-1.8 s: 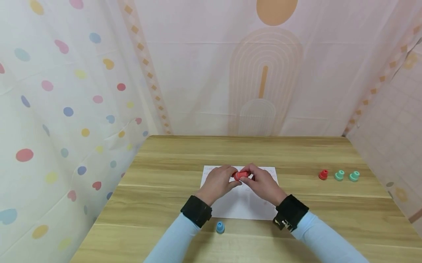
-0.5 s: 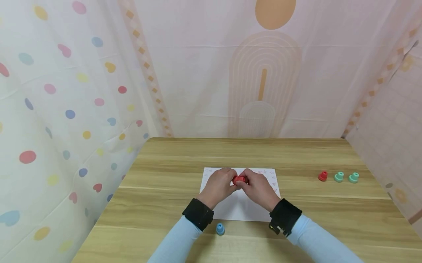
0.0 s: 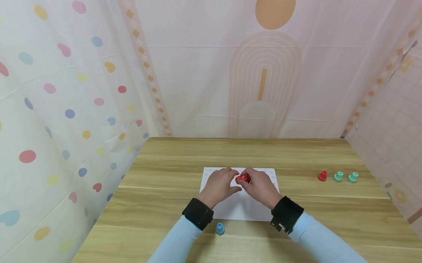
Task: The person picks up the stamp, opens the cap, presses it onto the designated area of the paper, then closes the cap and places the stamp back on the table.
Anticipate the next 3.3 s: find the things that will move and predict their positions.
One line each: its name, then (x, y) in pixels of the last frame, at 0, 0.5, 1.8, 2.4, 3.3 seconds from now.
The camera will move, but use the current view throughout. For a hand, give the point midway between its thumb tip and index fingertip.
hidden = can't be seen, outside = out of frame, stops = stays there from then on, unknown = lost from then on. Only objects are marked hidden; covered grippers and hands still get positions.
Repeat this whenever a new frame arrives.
coral red stamp: (243, 178) (245, 188) (235, 225) stops
left hand: (229, 182) (218, 180) stops
right hand: (230, 181) (231, 192) (223, 226) (226, 218) (274, 185)

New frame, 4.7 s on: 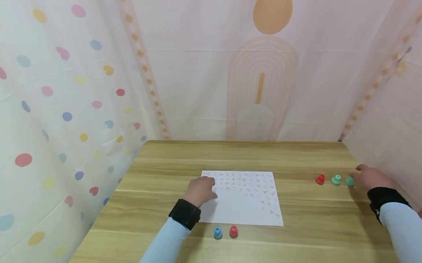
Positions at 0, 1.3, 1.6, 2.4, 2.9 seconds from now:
mint green stamp: (350, 180) (351, 168) (342, 161) (301, 163) (273, 173)
left hand: (206, 191) (207, 191) (210, 190) (214, 188) (218, 187)
right hand: (342, 171) (340, 169) (329, 162) (289, 162) (263, 173)

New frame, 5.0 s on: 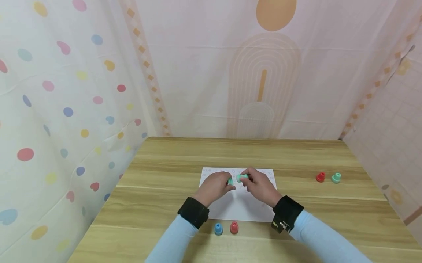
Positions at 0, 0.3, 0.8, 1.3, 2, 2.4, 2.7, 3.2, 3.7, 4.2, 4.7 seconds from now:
mint green stamp: (242, 178) (249, 179) (259, 191) (265, 201) (266, 208) stops
right hand: (231, 177) (237, 180) (246, 193) (252, 203) (254, 210) stops

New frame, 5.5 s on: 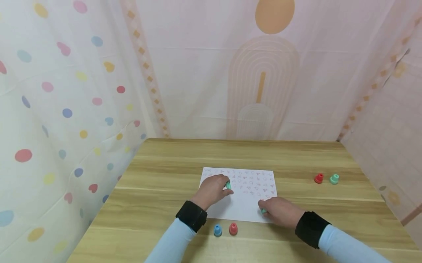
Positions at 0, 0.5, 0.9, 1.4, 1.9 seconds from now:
mint green stamp: (264, 211) (264, 210) (263, 210) (264, 182) (257, 175)
right hand: (253, 212) (253, 213) (252, 212) (251, 185) (244, 176)

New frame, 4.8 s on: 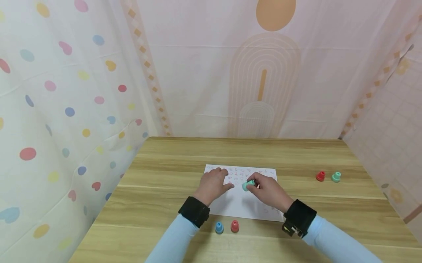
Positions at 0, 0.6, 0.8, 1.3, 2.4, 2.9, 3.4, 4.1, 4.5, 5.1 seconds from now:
mint green stamp: (248, 185) (250, 207) (250, 215) (250, 222) stops
left hand: (221, 180) (216, 184) (215, 186) stops
right hand: (237, 186) (238, 208) (239, 215) (238, 223) (244, 212) (266, 194) (286, 186) (327, 167) (332, 168) (325, 174)

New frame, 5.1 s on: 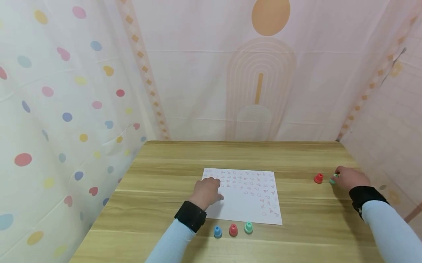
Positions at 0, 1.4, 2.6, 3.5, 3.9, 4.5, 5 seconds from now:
mint green stamp: (334, 178) (334, 171) (295, 170) (257, 184) (247, 188) (241, 189) (241, 189)
left hand: (211, 192) (213, 192) (215, 190) (220, 189) (225, 189) (229, 191) (228, 193)
right hand: (323, 176) (323, 171) (284, 168) (246, 184) (236, 189) (230, 190) (230, 189)

